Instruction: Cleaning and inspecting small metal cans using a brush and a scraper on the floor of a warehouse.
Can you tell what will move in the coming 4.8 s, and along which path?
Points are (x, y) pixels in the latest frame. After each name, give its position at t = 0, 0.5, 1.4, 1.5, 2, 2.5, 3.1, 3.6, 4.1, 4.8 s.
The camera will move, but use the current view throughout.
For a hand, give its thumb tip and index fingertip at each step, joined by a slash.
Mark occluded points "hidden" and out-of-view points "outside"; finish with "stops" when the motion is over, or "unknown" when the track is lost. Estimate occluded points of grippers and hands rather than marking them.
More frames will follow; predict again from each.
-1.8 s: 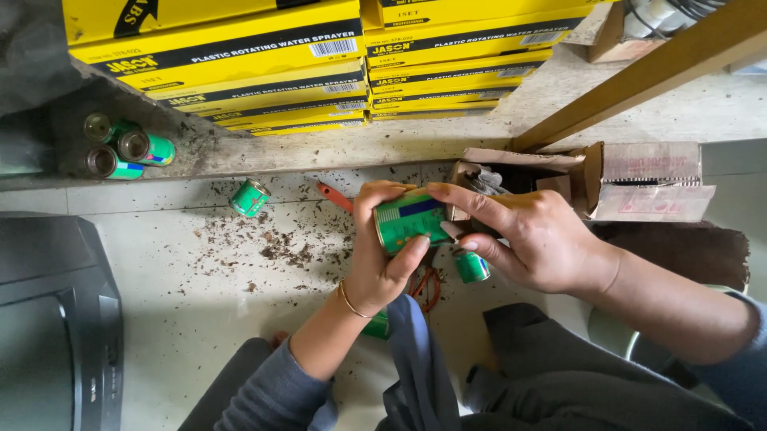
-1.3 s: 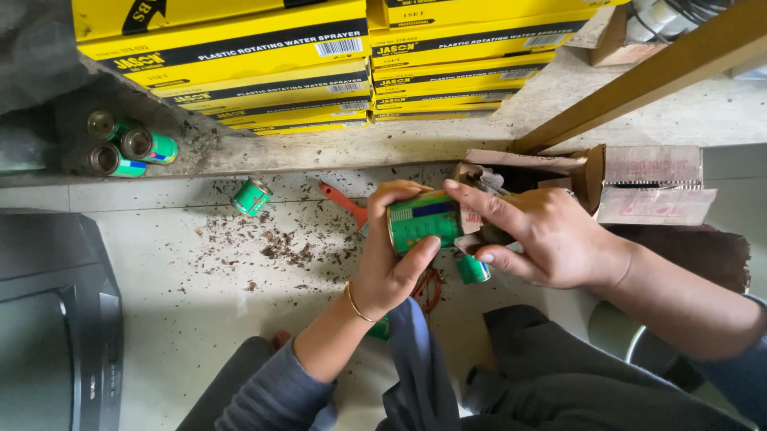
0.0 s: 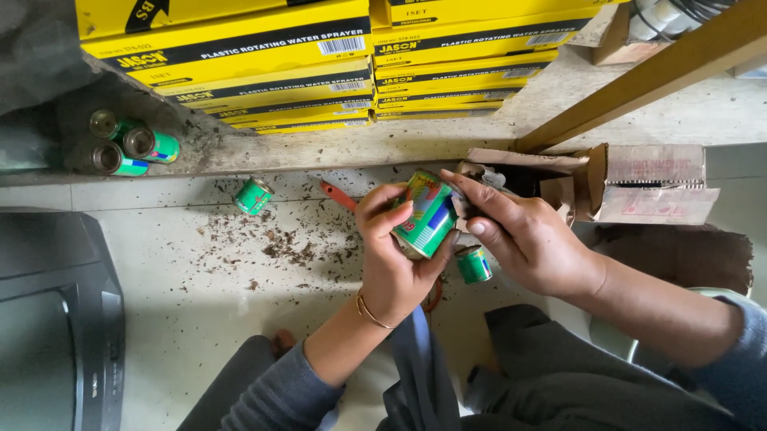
small green metal can: (424, 214) (428, 214) (442, 208) (443, 208) (444, 206) (441, 204) (449, 211) (457, 216) (443, 220) (437, 234)
metal scraper blade: (467, 211) (464, 217) (492, 198) (483, 214) (544, 197) (483, 200) (526, 166) (510, 171) (509, 233) (499, 238)
left hand: (449, 235)/(406, 210) (453, 238)/(411, 213) (447, 225)/(433, 176) (452, 226)/(437, 176) (442, 218)/(431, 168) (460, 235)/(422, 168) (463, 237)/(436, 173) (476, 246)/(442, 178) (453, 252)/(435, 191) (425, 218)/(431, 197)
right hand: (474, 225)/(454, 173) (468, 232)/(450, 172) (504, 212)/(476, 160) (480, 230)/(463, 172) (541, 160)/(482, 135) (485, 213)/(466, 164) (528, 168)/(499, 131) (513, 175)/(491, 137) (493, 257)/(480, 180) (485, 268)/(458, 189)

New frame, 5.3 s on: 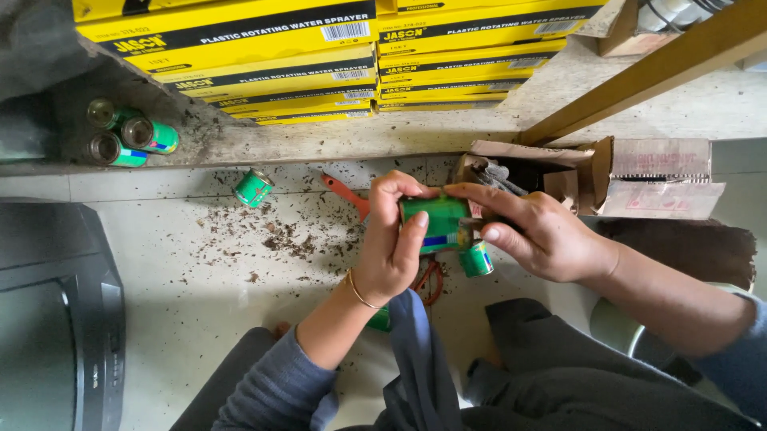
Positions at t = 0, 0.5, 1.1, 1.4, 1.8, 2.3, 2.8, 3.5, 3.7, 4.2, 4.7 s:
small green metal can: (434, 224) (431, 233) (435, 239) (436, 240) (435, 236) (444, 259) (438, 229) (440, 205) (436, 206) (435, 212) (442, 211)
metal scraper blade: (489, 220) (475, 238) (486, 217) (477, 219) (474, 216) (475, 207) (497, 207) (498, 229) (489, 226) (490, 221) (506, 211)
left hand: (416, 214)/(413, 199) (413, 209)/(416, 199) (412, 216)/(411, 201) (413, 209)/(425, 211) (413, 198)/(432, 210) (441, 215)/(460, 232) (423, 202)/(439, 183) (429, 209)/(431, 177) (428, 209)/(429, 181) (426, 214)/(430, 185) (439, 233)/(423, 196)
right hand: (488, 228)/(451, 182) (474, 259)/(448, 192) (483, 233)/(466, 170) (478, 226)/(451, 190) (479, 224)/(453, 189) (485, 220)/(451, 187) (467, 247)/(448, 191) (479, 259)/(471, 172) (478, 252)/(469, 176) (479, 247)/(463, 166) (517, 240)/(487, 153)

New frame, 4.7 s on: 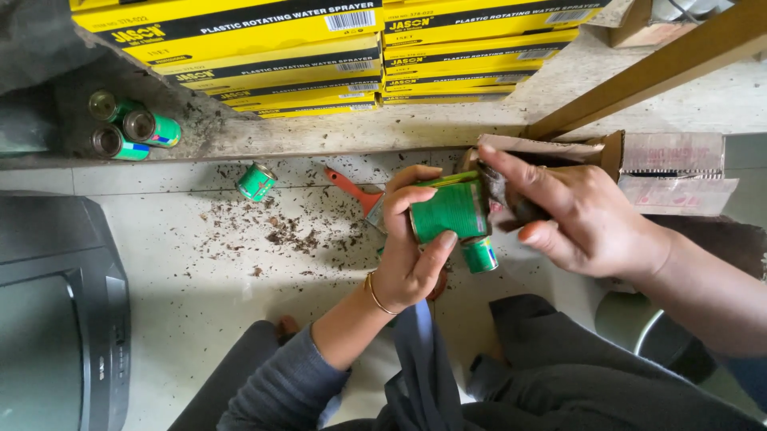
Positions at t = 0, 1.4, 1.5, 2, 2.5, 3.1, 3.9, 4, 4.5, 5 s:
small green metal can: (449, 210) (455, 215) (462, 225) (466, 211) (452, 215) (447, 218) (455, 201) (455, 201) (461, 199) (467, 180)
metal scraper blade: (515, 210) (507, 219) (508, 214) (512, 216) (488, 225) (488, 214) (488, 190) (489, 189) (491, 183) (511, 160)
left hand: (446, 232)/(430, 194) (467, 245)/(431, 210) (480, 258)/(440, 218) (475, 240)/(450, 240) (467, 240)/(449, 251) (481, 238)/(412, 194) (485, 237)/(440, 161) (483, 226)/(441, 161) (482, 216)/(452, 161) (487, 217)/(454, 129)
right hand: (527, 240)/(496, 150) (498, 244)/(481, 165) (500, 239)/(485, 174) (505, 236)/(496, 149) (492, 245)/(474, 168) (491, 232)/(468, 175) (490, 206)/(473, 157) (487, 202)/(474, 154) (491, 197)/(473, 148) (509, 193)/(489, 117)

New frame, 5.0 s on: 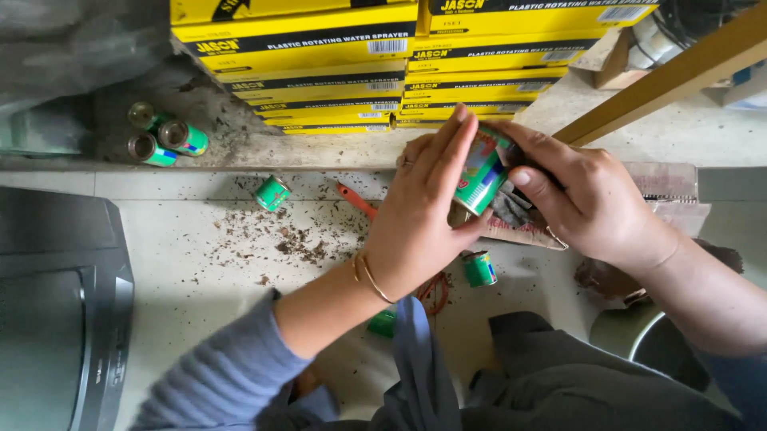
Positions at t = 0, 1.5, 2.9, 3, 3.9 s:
small green metal can: (479, 170) (405, 218) (398, 203) (399, 201) (413, 208)
metal scraper blade: (515, 157) (459, 200) (443, 192) (443, 190) (473, 196)
left hand: (494, 207)/(472, 122) (428, 258)/(394, 156) (421, 242)/(391, 141) (422, 249)/(380, 142) (421, 232)/(398, 182)
right hand: (515, 178)/(498, 118) (448, 187)/(425, 144) (441, 208)/(418, 164) (440, 206)/(421, 163) (518, 176)/(525, 164)

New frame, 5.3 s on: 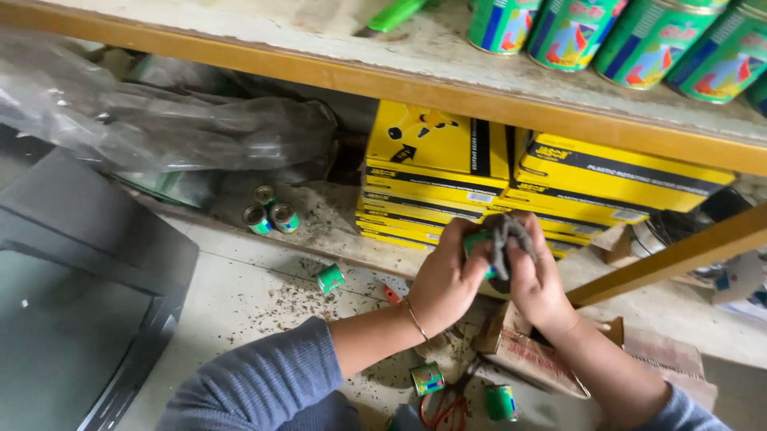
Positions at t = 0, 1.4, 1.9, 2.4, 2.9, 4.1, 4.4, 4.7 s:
small green metal can: (479, 249) (482, 269) (509, 265) (521, 291) (498, 271) stops
dark grey cloth rag: (508, 243) (550, 256) (540, 289) (538, 266) (541, 287) (513, 326) stops
left hand: (485, 246)/(479, 239) (470, 235)/(477, 246) (509, 291)/(495, 235) (523, 328)/(519, 264) (487, 264)/(495, 237) (515, 274)/(494, 230) (516, 284)/(484, 230) (517, 282)/(493, 235)
right hand: (518, 238)/(500, 233) (602, 267)/(556, 231) (532, 257)/(525, 247) (529, 245)/(521, 247) (541, 247)/(529, 241) (534, 273)/(504, 246) (540, 271)/(510, 251) (534, 271)/(505, 254)

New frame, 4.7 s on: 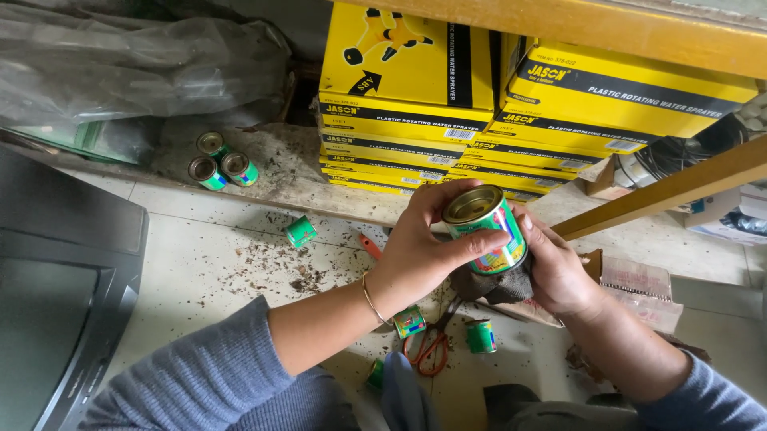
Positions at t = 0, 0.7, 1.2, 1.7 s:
small green metal can: (485, 229) (459, 209) (462, 218) (458, 223)
dark grey cloth rag: (495, 283) (483, 244) (515, 226) (510, 235)
left hand: (506, 240)/(477, 181) (483, 209)/(467, 179) (462, 202)/(463, 176) (461, 200)/(452, 181)
right hand: (522, 218)/(489, 199) (476, 257)/(475, 228) (529, 215)/(531, 204) (515, 229)/(522, 217)

